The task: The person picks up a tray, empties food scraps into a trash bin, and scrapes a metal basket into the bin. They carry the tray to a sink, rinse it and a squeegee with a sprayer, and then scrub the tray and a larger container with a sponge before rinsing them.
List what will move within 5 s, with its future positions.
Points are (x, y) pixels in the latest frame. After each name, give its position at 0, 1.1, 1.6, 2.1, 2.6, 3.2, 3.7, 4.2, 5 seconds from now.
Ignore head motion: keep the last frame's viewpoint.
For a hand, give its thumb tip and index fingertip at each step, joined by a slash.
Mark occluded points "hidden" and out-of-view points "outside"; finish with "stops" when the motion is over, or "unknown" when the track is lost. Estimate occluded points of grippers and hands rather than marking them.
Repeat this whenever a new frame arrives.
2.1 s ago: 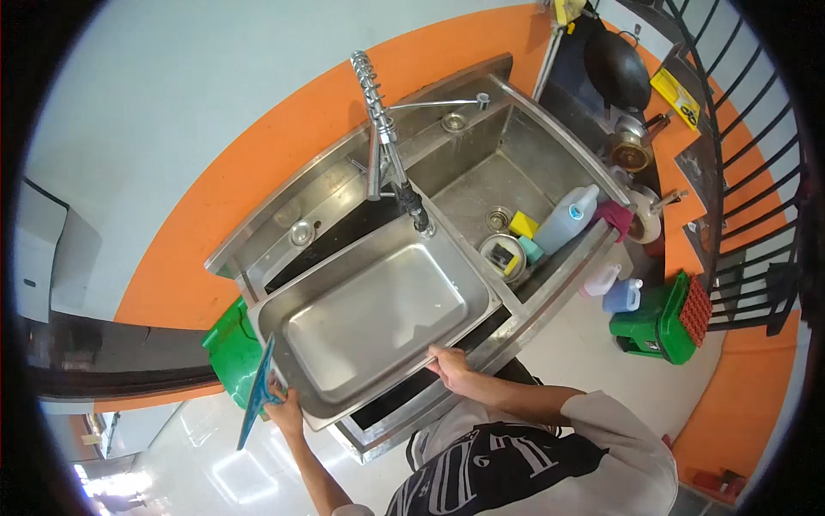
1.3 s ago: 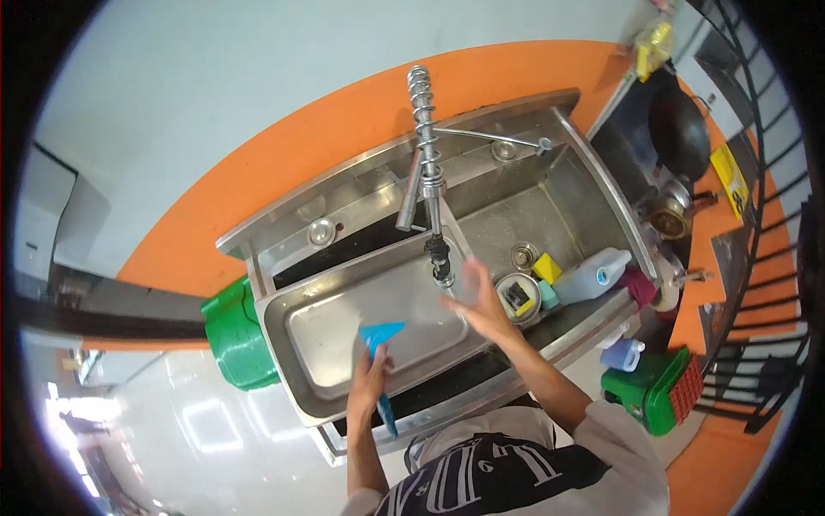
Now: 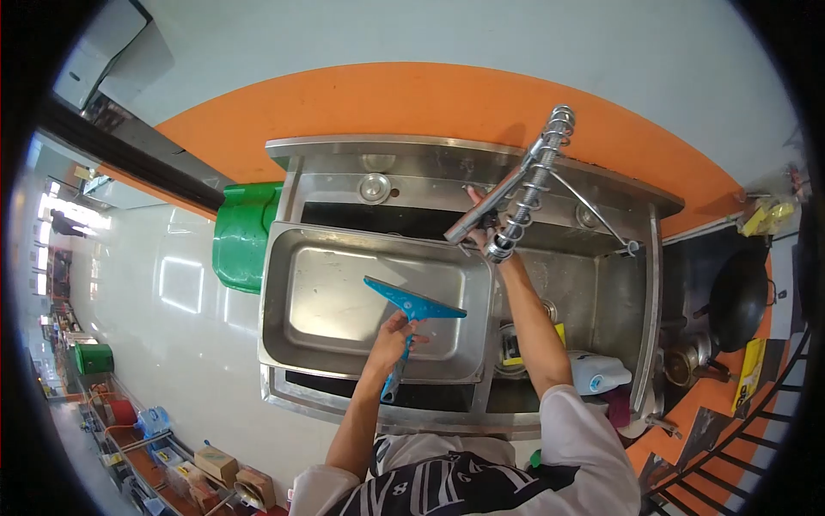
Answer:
blue squeegee: (412, 308) (403, 281) (397, 283) (393, 283) (389, 288) (379, 285) (368, 273) (375, 277) (390, 281)
black and chrome faucet sprayer: (490, 227) (399, 290) (387, 295) (384, 310) (354, 321) (339, 347) (338, 358) (316, 356) (303, 354)
left hand: (415, 319)/(419, 310) (411, 283)/(421, 284) (400, 283)/(401, 277) (386, 276)/(394, 280) (371, 272)/(400, 273) (336, 274)/(388, 262) (328, 268)/(378, 266) (351, 267)/(377, 265) (355, 276)/(401, 275)
right hand: (463, 222)/(471, 187) (380, 266)/(386, 284) (365, 267)/(377, 284) (392, 270)/(399, 292) (366, 274)/(370, 294) (363, 298)/(366, 309) (368, 308)/(382, 327) (355, 304)/(372, 324) (362, 294)/(371, 309)

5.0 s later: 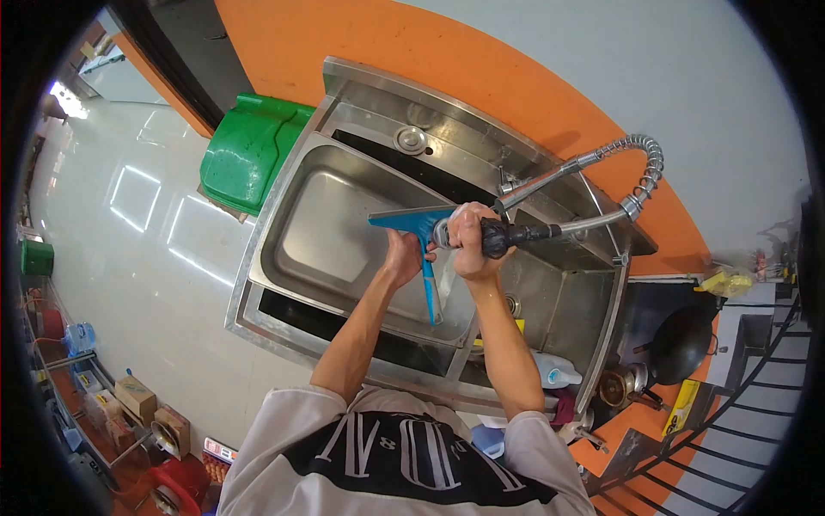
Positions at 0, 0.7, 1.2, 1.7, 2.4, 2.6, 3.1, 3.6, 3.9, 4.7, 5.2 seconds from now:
blue squeegee: (421, 226) (417, 222) (401, 223) (370, 215) (434, 252) (475, 290) (409, 271) (337, 271) (338, 309) (349, 290) (347, 282)
black and chrome faucet sprayer: (476, 235) (479, 261) (473, 261) (480, 270) (499, 267) (502, 250) stops
left hand: (388, 211)/(433, 223) (431, 220)/(442, 232) (401, 213)/(424, 223) (378, 196)/(393, 206) (435, 254)/(445, 241) (474, 288)/(497, 266) (421, 275)/(418, 266) (358, 277)/(357, 260) (328, 294)/(331, 279) (355, 295)/(353, 273) (360, 276)/(355, 247)
right hand: (465, 214)/(460, 232) (479, 241)/(474, 259) (475, 239)/(468, 256) (476, 249)/(476, 263) (461, 292)/(507, 270) (442, 304)/(506, 278) (425, 322)/(431, 313) (525, 234)/(517, 234) (493, 190)/(483, 191) (488, 171)/(494, 156) (519, 282)/(523, 283)

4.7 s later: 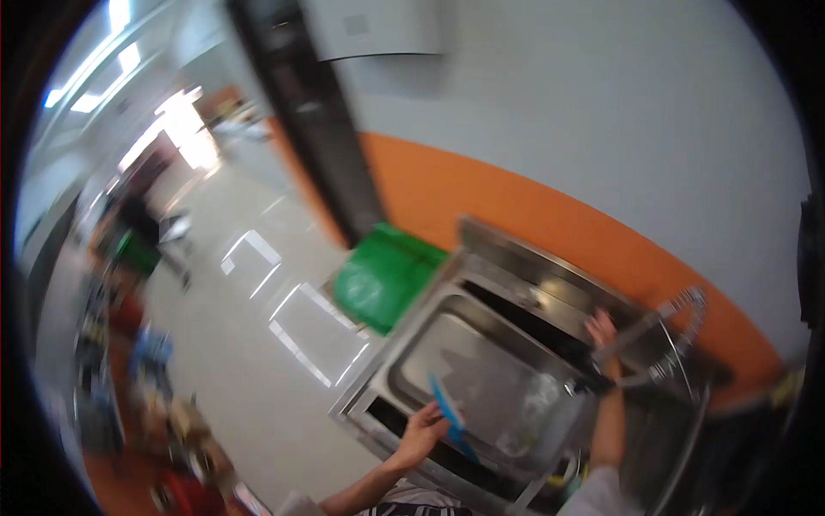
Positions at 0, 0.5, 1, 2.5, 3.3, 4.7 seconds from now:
blue squeegee: (450, 414) (451, 407) (481, 380) hidden hidden hidden
dark scouring sponge: (556, 467) (556, 467) (556, 467) (556, 467) (558, 464) (525, 465)
left hand: (454, 419)/(456, 401) (462, 405)/(464, 382) (490, 390)/(492, 381) outside (499, 499)/(499, 486) (484, 479)/(487, 471)
right hand: (588, 323)/(595, 308) (599, 426)/(604, 427) (592, 464)/(598, 460) unknown

